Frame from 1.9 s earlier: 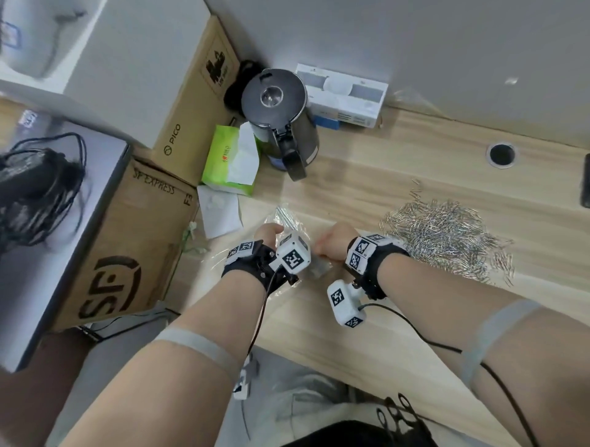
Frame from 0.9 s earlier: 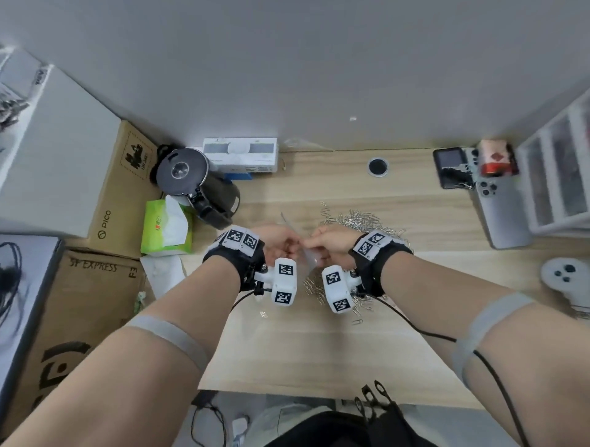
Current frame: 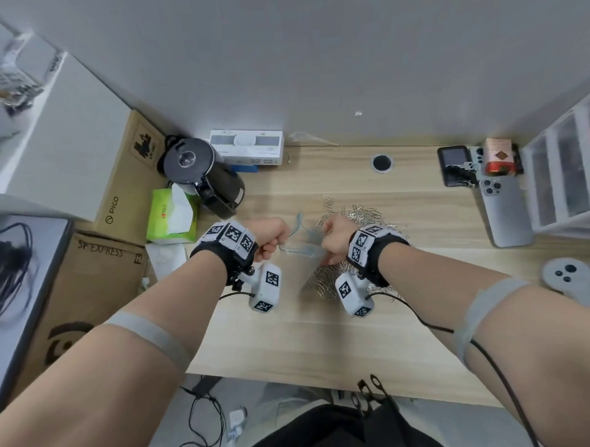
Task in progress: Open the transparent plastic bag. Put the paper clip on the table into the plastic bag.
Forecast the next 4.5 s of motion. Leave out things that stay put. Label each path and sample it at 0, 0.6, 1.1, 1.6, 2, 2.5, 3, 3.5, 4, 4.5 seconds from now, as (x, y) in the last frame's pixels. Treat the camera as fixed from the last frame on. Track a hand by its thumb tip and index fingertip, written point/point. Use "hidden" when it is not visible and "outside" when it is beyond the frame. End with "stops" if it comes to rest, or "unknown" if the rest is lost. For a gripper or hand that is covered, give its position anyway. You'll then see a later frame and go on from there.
transparent zip plastic bag: (301, 247) (291, 246) (281, 249) (288, 264) (287, 265) (296, 267) (303, 271) (298, 272) (291, 268) (284, 273)
pile of silver paper clips: (352, 241) (352, 241) (342, 252) (345, 251) (350, 247) (352, 244) (353, 237) (356, 238) (343, 249) (336, 244)
left hand: (280, 245)/(278, 239) (276, 223)/(288, 226) (260, 226)/(273, 222) (273, 231)/(284, 229) (274, 235)/(281, 229) (286, 242)/(290, 234) (294, 243)/(297, 237) (281, 246)/(291, 240) (273, 247)/(279, 242) (269, 251)/(272, 243)
right hand: (327, 250)/(321, 237) (317, 251)/(303, 249) (343, 260)/(365, 216) (331, 279)/(339, 233) (323, 285)/(329, 235) (346, 262)/(333, 250) (309, 259)/(308, 248) (313, 268)/(296, 258) (347, 301)/(354, 242) (323, 270)/(337, 224)

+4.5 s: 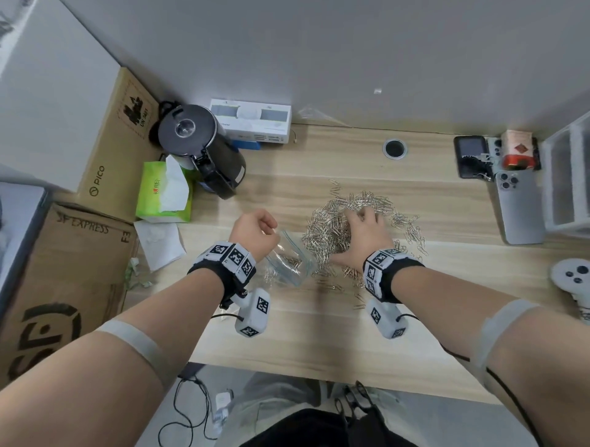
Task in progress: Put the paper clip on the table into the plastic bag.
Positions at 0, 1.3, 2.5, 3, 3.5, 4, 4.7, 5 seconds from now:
transparent zip plastic bag: (288, 260) (300, 263) (270, 263) (279, 250) (285, 250) (285, 250) (294, 256) (295, 263)
pile of silver paper clips: (346, 232) (362, 228) (346, 223) (342, 232) (352, 223) (351, 240) (363, 246) (360, 251)
left hand: (273, 236)/(276, 227) (289, 240)/(286, 241) (256, 239)/(251, 247) (267, 220)/(262, 232) (274, 220)/(269, 232) (275, 222)/(271, 230) (295, 247)/(285, 238) (297, 247)/(292, 238)
right hand: (328, 258)/(346, 211) (310, 252)/(307, 237) (317, 253)/(307, 251) (319, 210)/(327, 186) (317, 234)/(313, 232) (327, 220)/(330, 197) (344, 291)/(330, 231) (330, 276)/(326, 237)

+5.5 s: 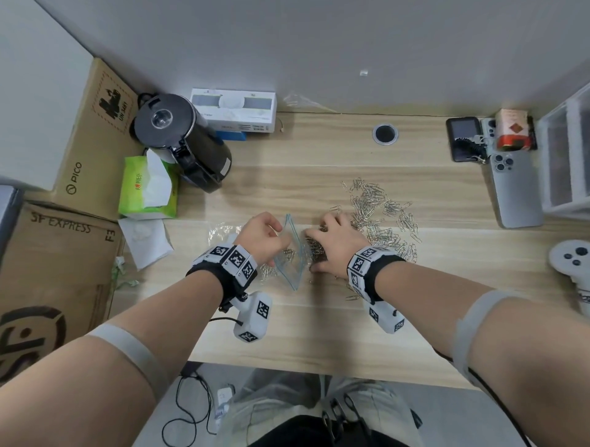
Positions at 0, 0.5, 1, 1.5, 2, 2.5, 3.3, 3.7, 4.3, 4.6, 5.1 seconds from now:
pile of silver paper clips: (346, 238) (360, 239) (370, 249) (370, 249) (363, 243) (366, 243) (356, 247) (356, 254) (342, 256) (332, 255) (329, 254)
left hand: (287, 238)/(281, 231) (290, 237)/(282, 231) (295, 231)/(287, 229) (275, 232)/(279, 231) (271, 225)/(275, 226) (279, 222)/(279, 226) (277, 223)/(276, 227) (291, 232)/(274, 226) (294, 241)/(276, 237) (284, 249)/(276, 241) (289, 250)/(280, 244)
right hand: (311, 270)/(307, 232) (329, 249)/(324, 243) (294, 252)/(289, 241) (337, 214)/(334, 205) (348, 207)/(358, 182) (341, 237)/(335, 217) (339, 237)/(332, 220) (380, 227)/(389, 211) (343, 294)/(352, 224) (332, 290)/(335, 229) (327, 273)/(325, 236)

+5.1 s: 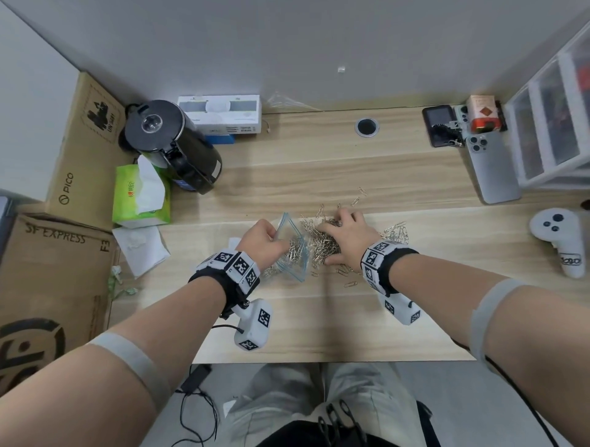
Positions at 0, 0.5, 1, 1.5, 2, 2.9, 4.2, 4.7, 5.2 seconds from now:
transparent zip plastic bag: (290, 251) (291, 250) (290, 255) (282, 248) (241, 255) (256, 248) (280, 248) (288, 248) (289, 250)
pile of silver paper clips: (324, 242) (330, 243) (322, 248) (322, 248) (322, 248) (321, 240) (349, 251) (345, 248) (353, 248)
left hand: (286, 242)/(276, 237) (289, 236)/(276, 236) (288, 226)/(277, 230) (256, 233)/(263, 240) (210, 254)/(215, 259) (232, 235)/(231, 239) (273, 231)/(269, 233) (284, 230)/(279, 231) (287, 234)/(278, 235)
right hand: (324, 263)/(320, 227) (332, 241)/(330, 231) (291, 249)/(281, 241) (317, 216)/(312, 213) (287, 215)/(278, 196) (294, 272)/(291, 241) (352, 213)/(351, 194) (350, 243)/(345, 218) (386, 272)/(387, 224)

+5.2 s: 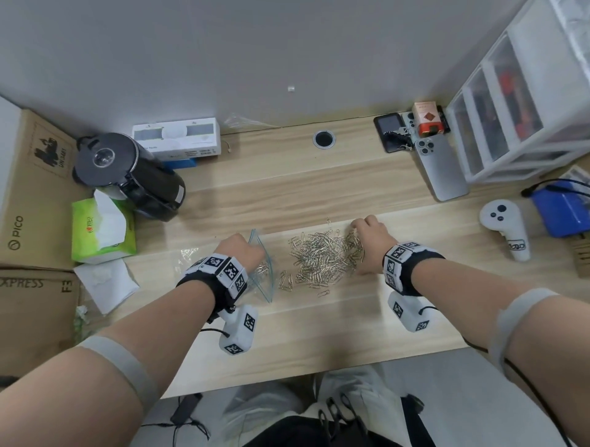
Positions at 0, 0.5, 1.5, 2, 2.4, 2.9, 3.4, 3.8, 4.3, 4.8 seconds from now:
transparent zip plastic bag: (259, 268) (257, 269) (258, 271) (248, 276) (241, 272) (236, 273) (238, 271) (243, 269) (226, 276) (217, 283)
pile of silver paper clips: (323, 257) (311, 259) (306, 262) (301, 248) (292, 262) (284, 265) (295, 267) (297, 270) (281, 280) (288, 265)
left hand: (255, 252)/(247, 254) (253, 253)/(247, 257) (258, 259)/(246, 257) (239, 258)/(235, 262) (210, 260)/(210, 267) (207, 265)/(206, 272) (214, 263)/(217, 268) (221, 262)/(216, 268) (192, 273)/(200, 273) (191, 277)/(195, 279)
right hand: (355, 277)/(352, 230) (325, 298)/(307, 232) (315, 254)/(309, 249) (252, 279)/(240, 279) (290, 274)/(287, 225) (279, 285)/(269, 256) (293, 271)/(288, 269) (282, 262)/(275, 262) (251, 251)/(241, 250) (270, 273)/(265, 272)

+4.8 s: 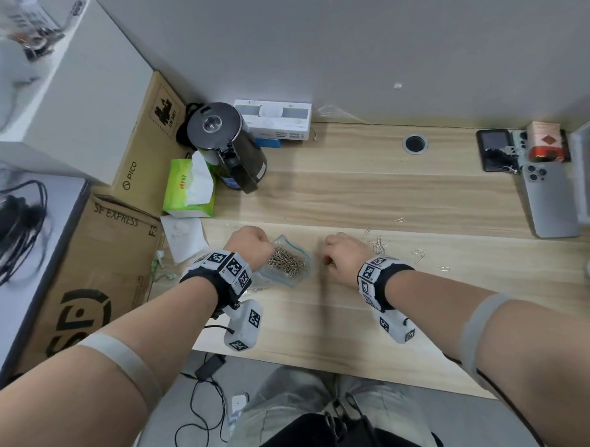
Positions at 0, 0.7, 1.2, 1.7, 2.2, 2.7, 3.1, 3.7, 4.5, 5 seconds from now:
transparent zip plastic bag: (284, 262) (302, 256) (305, 256) (309, 259) (315, 261) (312, 267) stops
pile of silver paper clips: (355, 263) (370, 267) (379, 276) (379, 276) (379, 276) (379, 276) (379, 276) (376, 275) (364, 274) (361, 274)
left hand: (262, 249)/(266, 253) (299, 227)/(288, 234) (303, 229)/(293, 234) (309, 232)/(300, 235) (317, 233)/(306, 240) (314, 246)/(303, 250) (313, 251)/(302, 256) (314, 255)/(300, 256) (313, 253)/(301, 254) (312, 251)/(302, 252)
right hand: (332, 266)/(327, 264) (338, 262)/(337, 250) (373, 240)/(366, 227) (389, 233)/(389, 216) (414, 258)/(409, 234) (409, 272)/(398, 258) (448, 278)/(429, 270) (396, 303)/(386, 253) (359, 296)/(360, 256) (361, 281)/(360, 268)

